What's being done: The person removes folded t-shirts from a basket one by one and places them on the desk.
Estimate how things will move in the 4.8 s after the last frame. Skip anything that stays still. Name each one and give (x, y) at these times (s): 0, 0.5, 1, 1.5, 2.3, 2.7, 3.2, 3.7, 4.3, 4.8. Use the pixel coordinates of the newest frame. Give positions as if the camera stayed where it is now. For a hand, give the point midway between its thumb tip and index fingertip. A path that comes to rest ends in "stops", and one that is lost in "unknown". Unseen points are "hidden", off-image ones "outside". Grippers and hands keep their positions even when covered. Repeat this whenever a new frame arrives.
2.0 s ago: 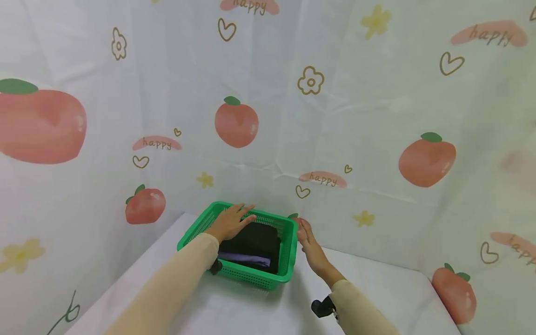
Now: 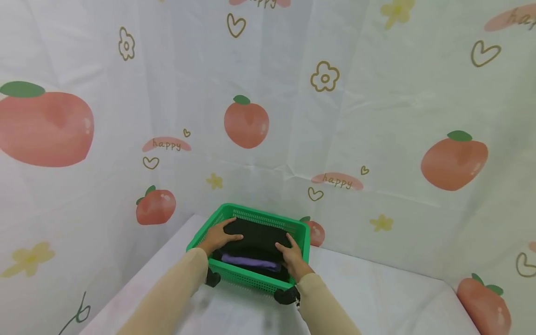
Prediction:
folded black t-shirt: (256, 242) (257, 241) (254, 241) (255, 241) (269, 239) (283, 243) (296, 251) (307, 256) (320, 259) (338, 263)
left hand: (235, 229) (234, 230) (233, 229) (233, 226) (247, 223) (260, 226) (274, 232) (285, 237) (297, 242) (313, 247)
right hand: (279, 239) (279, 240) (279, 239) (281, 236) (298, 233) (313, 240) (326, 245) (330, 250) (343, 254) (362, 261)

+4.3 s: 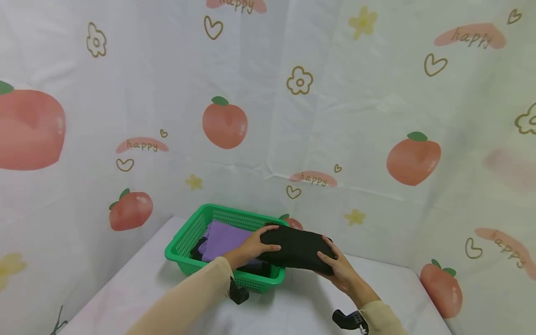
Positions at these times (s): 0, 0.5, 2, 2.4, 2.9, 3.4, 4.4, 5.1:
folded black t-shirt: (297, 249) (313, 253) (337, 267) (334, 271) (333, 273) stops
left hand: (277, 238) (292, 241) (316, 259) (312, 263) (310, 265) (315, 259) (212, 219) (209, 221)
right hand: (319, 246) (336, 253) (361, 269) (357, 271) (356, 275) (358, 263) (264, 232) (254, 243)

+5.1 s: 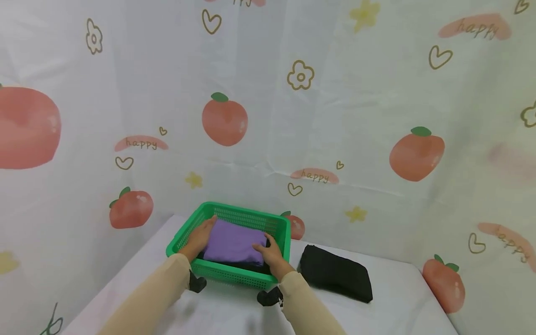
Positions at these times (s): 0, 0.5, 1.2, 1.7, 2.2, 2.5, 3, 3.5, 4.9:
left hand: (210, 219) (215, 222) (217, 224) (218, 230) stops

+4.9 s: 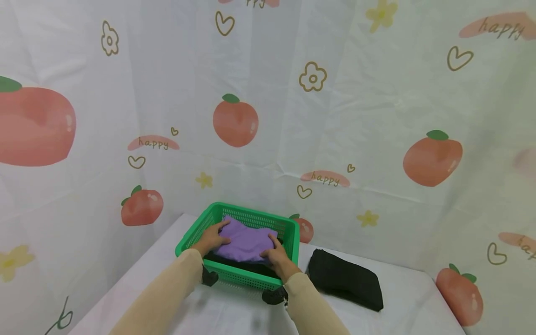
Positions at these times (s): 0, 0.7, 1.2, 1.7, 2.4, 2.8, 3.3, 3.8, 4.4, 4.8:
right hand: (262, 246) (262, 247) (262, 248) (262, 248) (263, 247) (262, 247) (262, 247) (262, 246) (264, 240) (267, 236)

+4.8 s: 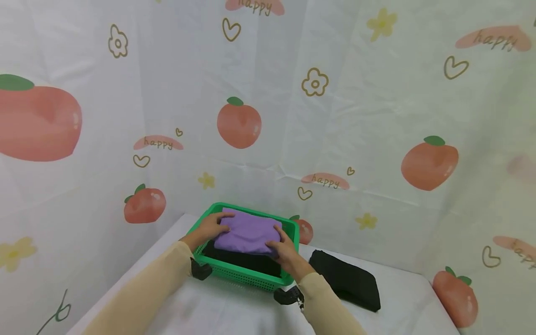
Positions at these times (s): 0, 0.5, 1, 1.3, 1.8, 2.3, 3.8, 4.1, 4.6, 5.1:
folded purple t-shirt: (248, 234) (258, 237) (268, 251) (278, 259) (293, 273) (311, 285) (380, 330) outside outside outside
left hand: (228, 223) (236, 227) (246, 239) (254, 247) (268, 260) (286, 273) (355, 328) outside outside (357, 334)
right hand: (268, 235) (279, 238) (292, 253) (302, 264) (318, 278) (337, 292) outside outside outside outside

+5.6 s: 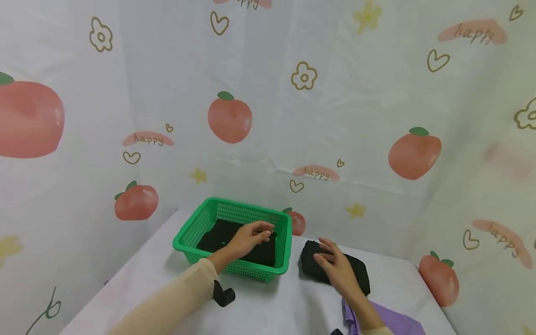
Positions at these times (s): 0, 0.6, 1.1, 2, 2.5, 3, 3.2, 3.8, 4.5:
folded black t-shirt with small white mark: (234, 240) (234, 240) (241, 240) (241, 240) (241, 240) (242, 238) (243, 237) (245, 232) (252, 226)
left hand: (269, 232) (222, 227) (220, 233) (221, 235) (222, 235) (222, 233) (223, 231) (221, 225) (223, 214)
right hand: (316, 249) (262, 232) (259, 238) (258, 243) (257, 243) (258, 242) (258, 242) (262, 236) (273, 228)

